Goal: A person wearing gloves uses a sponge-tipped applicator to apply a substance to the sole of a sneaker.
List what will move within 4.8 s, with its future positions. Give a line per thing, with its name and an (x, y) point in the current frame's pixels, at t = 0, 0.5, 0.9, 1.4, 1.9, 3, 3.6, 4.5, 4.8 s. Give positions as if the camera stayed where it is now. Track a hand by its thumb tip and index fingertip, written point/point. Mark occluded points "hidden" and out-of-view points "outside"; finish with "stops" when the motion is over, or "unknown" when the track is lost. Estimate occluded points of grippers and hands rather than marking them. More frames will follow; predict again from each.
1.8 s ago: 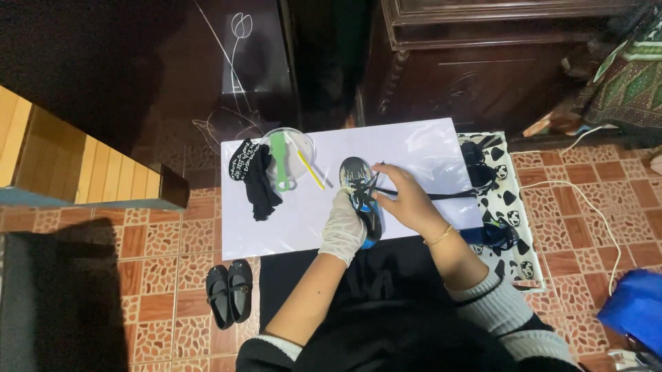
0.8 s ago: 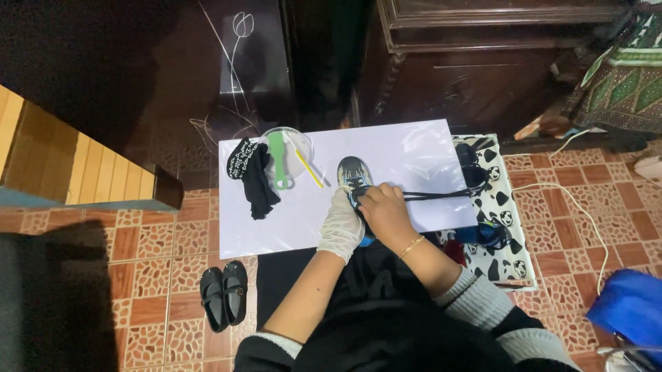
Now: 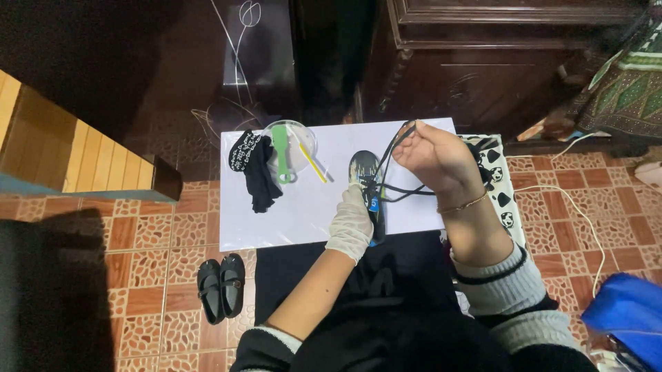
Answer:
black shoelace: (389, 155) (377, 200) (373, 193) (398, 177) (380, 186) stops
left hand: (360, 212)/(356, 188) (362, 214)/(356, 189) (365, 213)/(357, 189) (369, 215)/(358, 191) (373, 215)/(358, 192) (369, 203)/(366, 205) (370, 216)/(374, 211) (382, 207)/(354, 174) (379, 204)/(350, 182)
right hand: (417, 120)/(414, 127) (376, 210)/(375, 200) (374, 199)/(374, 200) (437, 127)/(436, 125) (389, 138)/(389, 134) (377, 213)/(383, 204) (383, 208)/(381, 201) (377, 207)/(372, 197) (375, 204)/(371, 199)

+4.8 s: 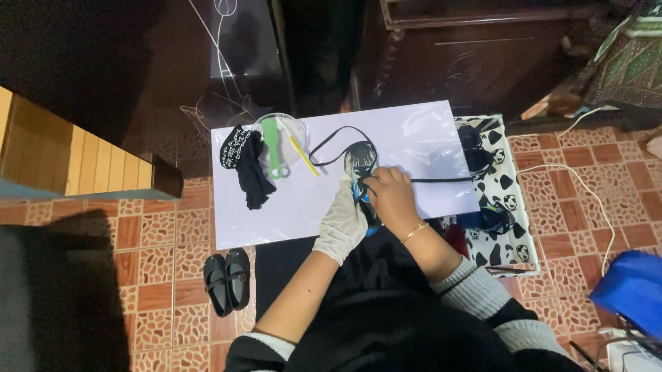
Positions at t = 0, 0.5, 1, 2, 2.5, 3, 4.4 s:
black and blue sneaker: (362, 187) (370, 192) (368, 193) (378, 195) (390, 194) (387, 198) (371, 191)
black shoelace: (370, 172) (377, 175) (377, 178) (376, 173) (368, 182) (361, 176) (393, 183)
left hand: (371, 189)/(341, 168) (370, 209)/(350, 179) (368, 209)/(349, 185) (363, 198)/(372, 183) (363, 182)/(370, 178) (386, 202)/(362, 187) (376, 195)/(356, 182)
right hand: (369, 189)/(365, 184) (380, 186)/(384, 187) (372, 185)/(378, 193) (391, 202)/(394, 197) (401, 195)/(403, 192) (395, 201)/(397, 198) (450, 172)/(448, 173)

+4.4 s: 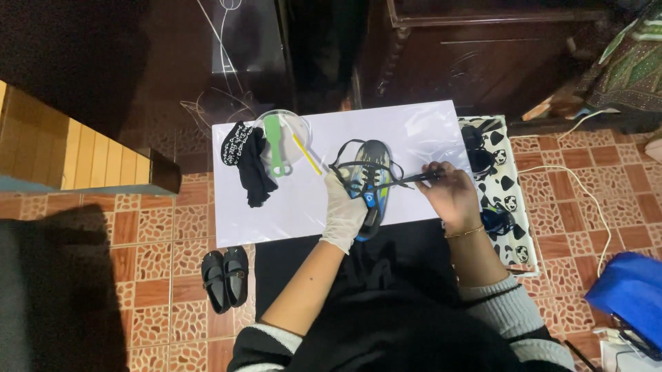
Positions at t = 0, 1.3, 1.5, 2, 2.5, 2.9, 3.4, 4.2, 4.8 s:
left hand: (376, 192)/(355, 179) (377, 196)/(360, 178) (376, 195)/(360, 179) (364, 184)/(347, 176) (363, 199)/(353, 183) (356, 204)/(349, 178) (365, 206)/(353, 175) (385, 204)/(358, 169) (382, 203)/(360, 167)
right hand: (450, 171)/(449, 172) (439, 173)/(448, 162) (376, 204)/(379, 194) (423, 203)/(426, 202) (391, 198)/(391, 178) (373, 186)/(368, 182) (371, 188)/(370, 186) (382, 189)/(379, 188) (389, 191)/(382, 194)

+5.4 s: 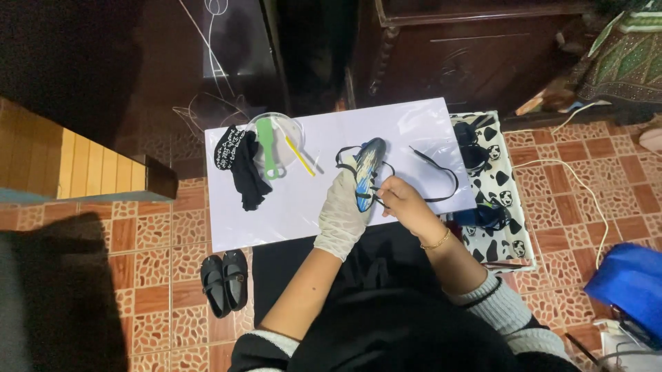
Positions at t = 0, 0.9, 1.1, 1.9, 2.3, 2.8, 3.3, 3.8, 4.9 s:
black and blue sneaker: (367, 182) (366, 176) (363, 171) (361, 187) (357, 190) (361, 189) (353, 188) (369, 193) (352, 195)
black shoelace: (383, 191) (390, 183) (385, 178) (381, 205) (376, 207) (383, 201) (383, 191) (391, 200) (368, 193)
left hand: (373, 194)/(355, 170) (377, 189)/(348, 154) (371, 190)/(350, 156) (375, 211)/(342, 170) (373, 208)/(340, 170) (371, 203)/(344, 167) (364, 200)/(335, 166) (379, 205)/(356, 177) (369, 195)/(338, 174)
right hand: (382, 192)/(378, 198) (394, 193)/(395, 172) (426, 181)/(408, 169) (373, 213)/(372, 202) (373, 224)/(371, 215) (394, 218)/(393, 218) (399, 194)/(403, 199) (408, 183)/(404, 191) (362, 201)/(363, 195)

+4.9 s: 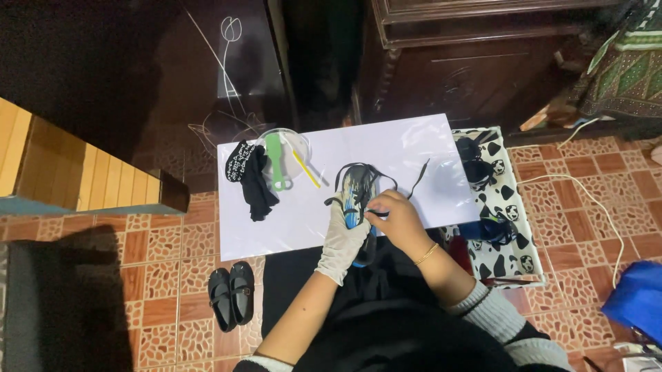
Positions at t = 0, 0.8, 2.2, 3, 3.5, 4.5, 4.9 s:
black and blue sneaker: (358, 209) (359, 208) (357, 210) (357, 207) (364, 203) (376, 211) (373, 211)
black shoelace: (374, 207) (377, 187) (378, 205) (376, 202) (381, 201) (377, 198) (382, 201)
left hand: (374, 209)/(344, 188) (376, 215)/(343, 185) (373, 215)/(337, 193) (376, 215)/(337, 191) (382, 217)/(342, 183) (394, 230)/(361, 195) (388, 224)/(356, 189)
right hand: (368, 214)/(369, 209) (382, 188)/(384, 187) (373, 232)/(377, 227) (372, 222)/(372, 223) (383, 212)/(382, 217) (370, 214)/(368, 218) (392, 191)/(390, 192)

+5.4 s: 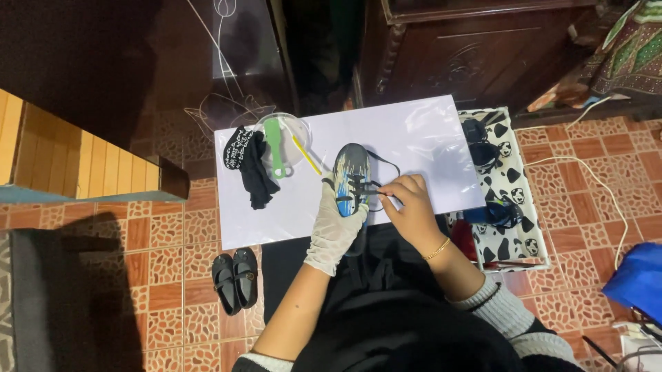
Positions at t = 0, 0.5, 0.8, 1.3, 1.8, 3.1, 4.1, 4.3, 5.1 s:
black and blue sneaker: (352, 193) (354, 193) (358, 192) (361, 194) (366, 201) (358, 199) (362, 199) (360, 196) (356, 200)
left hand: (373, 205)/(336, 174) (376, 201)/(336, 171) (371, 210)/(347, 175) (345, 182)/(360, 178) (392, 210)/(359, 177) (381, 207)/(348, 185) (383, 202)/(357, 190) (380, 202)/(354, 187) (366, 208)/(352, 191)
right hand: (380, 194)/(378, 191) (366, 201)/(369, 194) (366, 194)/(369, 191) (365, 196)/(367, 199) (393, 194)/(392, 200) (370, 201)/(364, 195) outside outside outside

